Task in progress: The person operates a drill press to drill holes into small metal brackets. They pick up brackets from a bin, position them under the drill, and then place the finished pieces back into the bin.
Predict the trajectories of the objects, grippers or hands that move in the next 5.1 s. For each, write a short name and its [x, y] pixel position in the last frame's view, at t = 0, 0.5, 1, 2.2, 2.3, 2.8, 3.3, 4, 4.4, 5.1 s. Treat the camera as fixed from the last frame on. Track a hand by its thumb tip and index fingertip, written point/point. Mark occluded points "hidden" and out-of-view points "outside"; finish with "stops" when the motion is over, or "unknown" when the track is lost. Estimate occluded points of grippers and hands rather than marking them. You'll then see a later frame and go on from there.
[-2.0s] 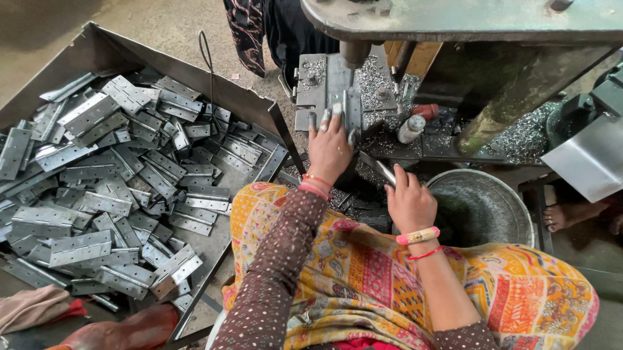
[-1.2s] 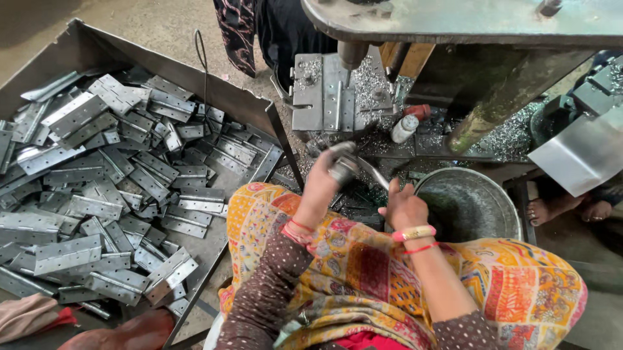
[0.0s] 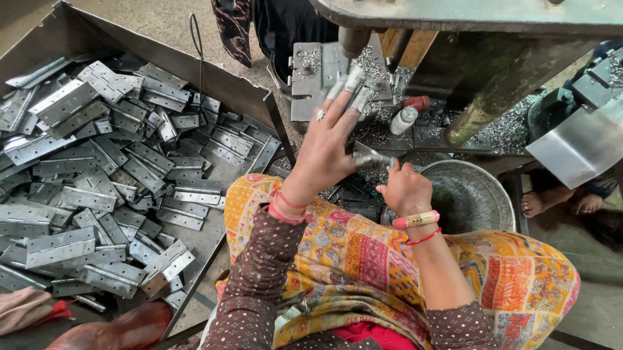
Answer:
drill press feed lever: [374, 159] [374, 155] [377, 155] [368, 168] [369, 163] [368, 165] [366, 166] [372, 150] stops
metal hinge bracket: [337, 86] hidden hidden [336, 75] [335, 69] [336, 63] [334, 54] stops
metal hinge bracket: hidden hidden hidden hidden hidden hidden hidden [140, 171] [145, 170] [166, 166]
left hand: [369, 155]/[357, 106] [346, 146]/[352, 112] [369, 132]/[376, 101] [334, 106]/[334, 104] [334, 104]/[334, 102] [340, 102]/[340, 101] [331, 89]/[330, 93] [175, 177]/[172, 173] [179, 198]/[166, 189] [188, 211]/[179, 197]
right hand: [378, 188]/[397, 166] [378, 187]/[398, 170] [366, 166]/[371, 160] [388, 201]/[396, 191] [383, 205]/[396, 190] [379, 211]/[396, 182] [372, 216]/[393, 175] [400, 190]/[420, 181] [397, 191]/[415, 179] [395, 185]/[413, 175]

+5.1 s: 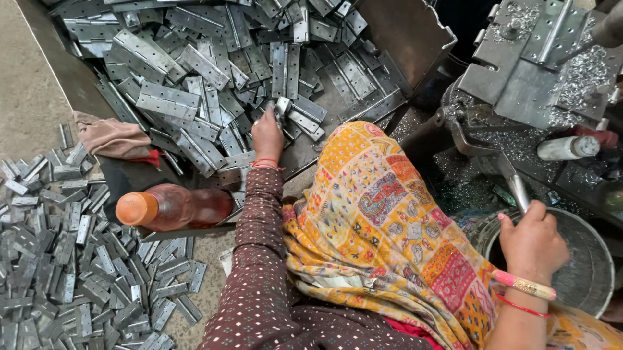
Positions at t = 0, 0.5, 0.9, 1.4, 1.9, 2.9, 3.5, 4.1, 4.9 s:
drill press feed lever: [503, 163] [502, 181] [502, 173] [492, 167] [493, 166] [482, 175] [478, 175] [486, 173] [488, 171]
metal hinge bracket: [280, 110] [309, 88] [504, 77] [516, 87] [519, 86] [528, 65] [532, 68] [538, 52] [548, 51]
left hand: [273, 122]/[271, 104] [305, 96]/[304, 71] [484, 87]/[502, 62] [496, 113]/[503, 93] [501, 113]/[501, 101] [506, 98]/[505, 81] [513, 99]/[506, 85] [516, 90]/[506, 88] [517, 90]/[511, 88]
right hand: [502, 217]/[533, 220] [494, 222]/[523, 220] [491, 219]/[520, 218] [481, 217]/[511, 211] [475, 213]/[513, 202] [458, 226]/[503, 204] [454, 227]/[497, 205] [464, 222]/[507, 204] [463, 221]/[505, 205]

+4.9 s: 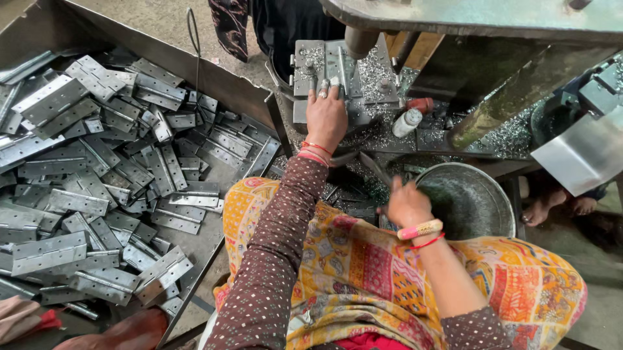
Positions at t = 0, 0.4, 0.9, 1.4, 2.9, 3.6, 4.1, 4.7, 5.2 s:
metal hinge bracket: [342, 72] [339, 66] [338, 63] [356, 112] [366, 120] [344, 106] [339, 98] [338, 89] [342, 80]
left hand: [341, 103]/[339, 103] [333, 93]/[332, 98] [332, 90]/[334, 92] [352, 141]/[353, 131] [351, 133]/[364, 120] [351, 132]/[340, 120] [341, 122]/[336, 116] [344, 109]/[338, 105] [342, 117]/[340, 119]
right hand: [378, 211]/[398, 181] [382, 199]/[401, 175] [379, 211]/[396, 185] [383, 185]/[397, 160] [383, 185]/[394, 162] [387, 186]/[395, 165] [379, 217]/[396, 185] [379, 216]/[398, 187] [379, 223]/[397, 190]

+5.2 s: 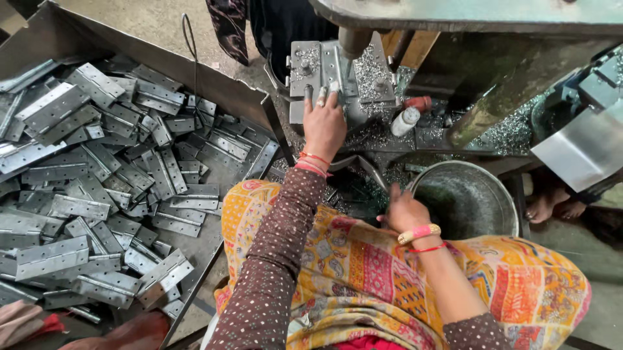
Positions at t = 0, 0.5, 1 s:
metal hinge bracket: [338, 72] [331, 50] [338, 64]
left hand: [339, 110]/[338, 112] [340, 93]/[339, 98] [180, 169]/[165, 161]
right hand: [379, 216]/[397, 183] [384, 213]/[396, 183] [402, 190]/[411, 180]

